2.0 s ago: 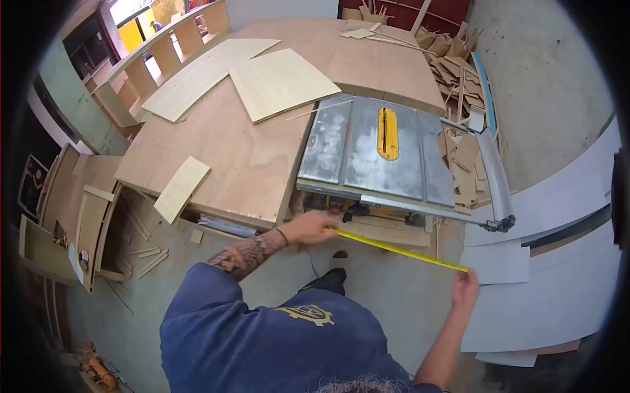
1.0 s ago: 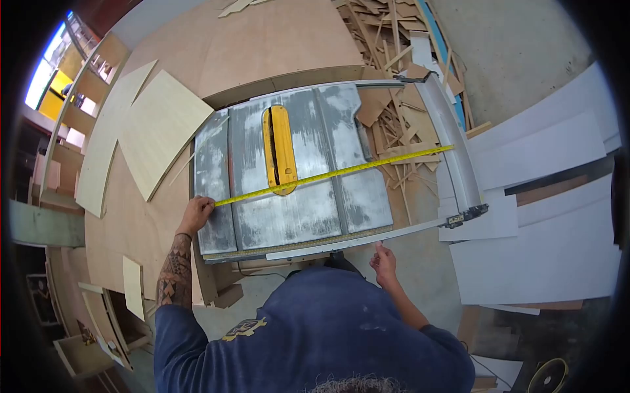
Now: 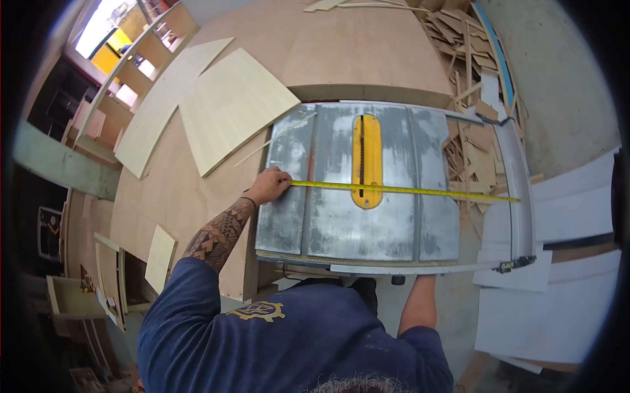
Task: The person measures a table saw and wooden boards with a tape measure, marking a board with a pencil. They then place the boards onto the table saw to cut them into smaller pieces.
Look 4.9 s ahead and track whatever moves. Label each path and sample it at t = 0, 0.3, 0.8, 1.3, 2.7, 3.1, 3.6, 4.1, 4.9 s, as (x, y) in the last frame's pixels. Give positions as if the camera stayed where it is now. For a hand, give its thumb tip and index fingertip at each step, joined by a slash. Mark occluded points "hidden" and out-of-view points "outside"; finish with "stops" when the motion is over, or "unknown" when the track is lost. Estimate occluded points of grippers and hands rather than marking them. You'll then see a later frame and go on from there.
yellow tape measure: (399, 191) (387, 191) (394, 189) (390, 189) (268, 162) (272, 168) (233, 148) stops
left hand: (287, 183)/(288, 182) (288, 184)/(290, 183) (284, 183)/(285, 182) (282, 183)/(284, 182) (201, 225)/(202, 223) (219, 224)/(220, 228) (183, 190)/(183, 194) (185, 181)/(185, 183) (185, 182)/(185, 184)
right hand: (444, 250)/(438, 239) (419, 267)/(408, 260) (412, 277)/(402, 274) (391, 274)/(388, 269) (392, 276)/(393, 273) (391, 275)/(393, 273) (392, 275)/(395, 274) (395, 272)/(397, 274) (396, 269)/(400, 272)

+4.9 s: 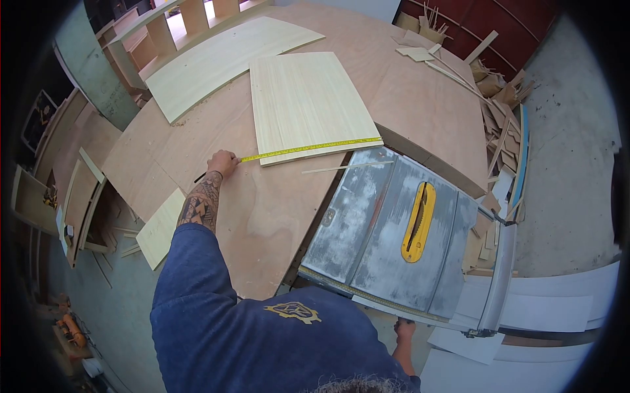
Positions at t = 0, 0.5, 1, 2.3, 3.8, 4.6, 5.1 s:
yellow tape measure: (305, 148) (305, 149) (318, 121) (305, 117) (409, 281) (419, 256) (425, 254)
left hand: (239, 160)/(234, 161) (239, 162)/(235, 163) (263, 162)/(260, 169) (294, 162)/(295, 169) (346, 280)/(340, 277) (332, 235)/(328, 231) (337, 219)/(332, 217)
right hand: (400, 314)/(401, 316) (402, 314)/(404, 315) (399, 314)/(403, 314) (398, 315)/(402, 317) (405, 277)/(399, 279) (421, 289)/(416, 289) (401, 320)/(409, 323)

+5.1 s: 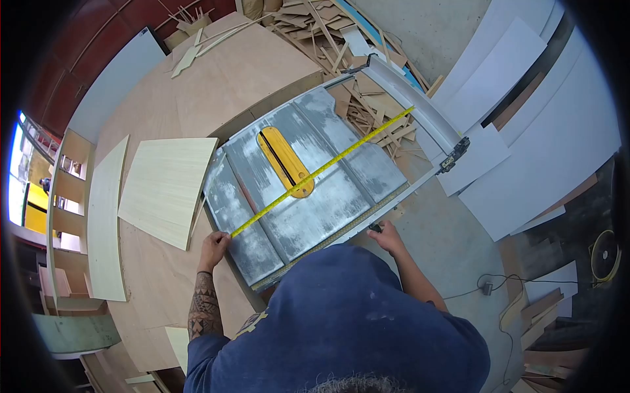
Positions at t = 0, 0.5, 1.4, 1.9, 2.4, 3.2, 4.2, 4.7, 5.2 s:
yellow tape measure: (317, 172) (315, 167) (315, 170) (310, 174) (306, 177) (307, 175) (304, 178) stops
metal table saw rip fence: (416, 103) (414, 103) (413, 104) (408, 106) (408, 108) (407, 107) (402, 111) stops
left hand: (229, 237)/(228, 239) (233, 225)/(232, 225) (232, 226)/(230, 228) (229, 231)/(228, 230) (225, 234)/(222, 233) (220, 235)/(218, 235) (215, 241)/(213, 241) stops
right hand: (372, 230)/(385, 222) (366, 237)/(370, 233) (366, 232)/(369, 228) (365, 232)/(368, 227) (362, 229)/(372, 221) (364, 232)/(367, 230) (366, 231)/(374, 225) (363, 234)/(366, 234) (365, 232)/(373, 228)

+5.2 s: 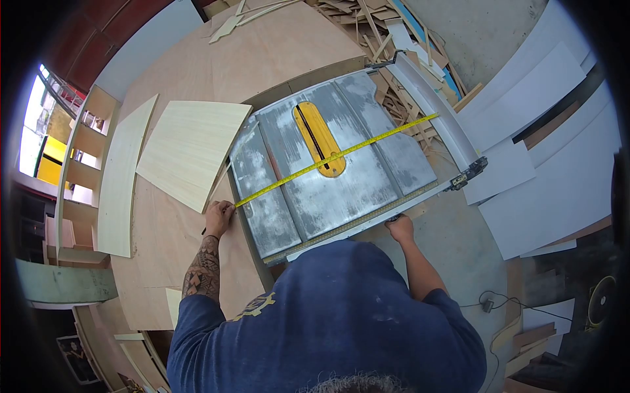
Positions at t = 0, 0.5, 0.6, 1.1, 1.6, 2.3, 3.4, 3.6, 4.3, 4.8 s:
yellow tape measure: (331, 158) (330, 159) (330, 160) (327, 161) (328, 173) (329, 229) (264, 283) (215, 293) (191, 333) (172, 305)
left hand: (233, 207)/(231, 207) (233, 207)/(232, 207) (233, 207)/(231, 207) (233, 206)/(231, 206) (237, 227)/(237, 226) (300, 309)/(298, 307) (251, 318)/(251, 314) (203, 325)/(201, 321) (188, 360)/(188, 358) (160, 321)/(157, 318)
right hand: (386, 223)/(394, 220) (388, 222)/(395, 221) (387, 223)/(392, 223) (387, 229)/(388, 226) (388, 224)/(388, 221) (422, 183)/(417, 181) (269, 254)/(269, 251) (212, 219)/(218, 209) (201, 191)/(212, 190) (203, 196)/(214, 193)

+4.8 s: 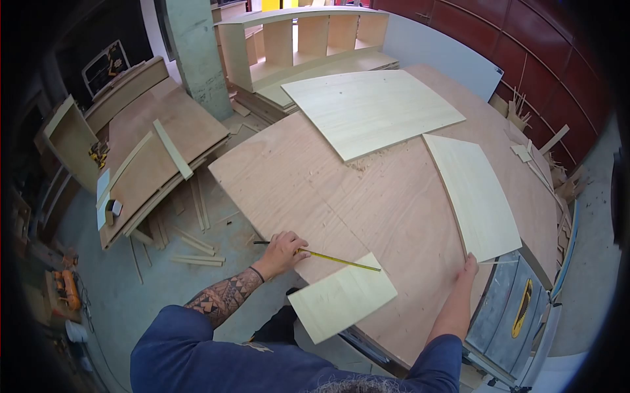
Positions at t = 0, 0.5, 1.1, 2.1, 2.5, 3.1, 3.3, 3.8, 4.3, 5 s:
yellow tape measure: (333, 258) (323, 232) (289, 161) (340, 227) (319, 222) stops
medium pale wooden board: (472, 196) (475, 202) (423, 231) (380, 228) (380, 232) (372, 231) stops
large pale wooden board: (372, 108) (372, 108) (372, 108) (372, 108) (372, 108) (372, 108) (372, 108) (373, 117) (367, 100) (404, 148)
small pale wooden board: (343, 298) (343, 298) (343, 298) (320, 320) (312, 331) (333, 324) (311, 307) (329, 288) (332, 274) (369, 336)
left hand: (308, 254)/(305, 246) (301, 220)/(300, 214) (267, 171)/(266, 172) (319, 208)/(329, 189) (293, 205)/(292, 207) (282, 138)/(281, 137) (287, 119)/(285, 119) (306, 106)/(303, 114) (300, 65)/(302, 70) (359, 159)/(361, 165)
right hand: (469, 251)/(466, 255) (470, 264)/(469, 265) (337, 268)/(340, 267) (332, 324)/(330, 328) (307, 346)/(309, 346) (299, 336)/(305, 333) (284, 315)/(286, 317) (299, 283)/(303, 302) (299, 279)/(312, 293) (275, 354)/(282, 369)

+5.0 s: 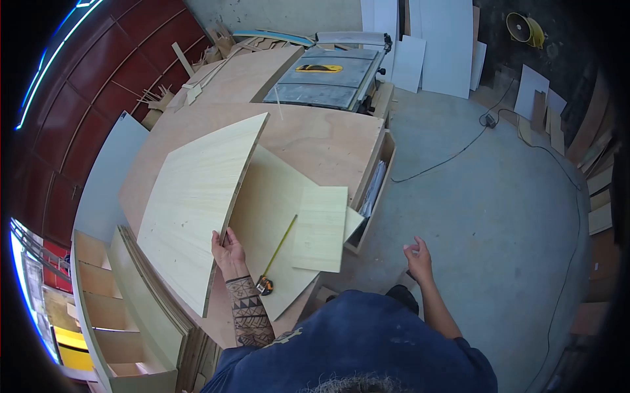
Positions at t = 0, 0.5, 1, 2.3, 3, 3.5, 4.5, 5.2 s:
large pale wooden board: (197, 201) (255, 177) (282, 161) (327, 85) (338, 99) (337, 95) (335, 99) (340, 116)
left hand: (212, 231)/(217, 229) (308, 181)/(318, 176) (337, 169)/(345, 163) (394, 109)/(392, 112) (403, 120)/(404, 122) (401, 120)/(403, 119) (417, 119)/(421, 124) (411, 120)/(404, 127)
right hand: (405, 247)/(418, 236) (415, 222)/(408, 213) (425, 136)/(421, 133) unknown

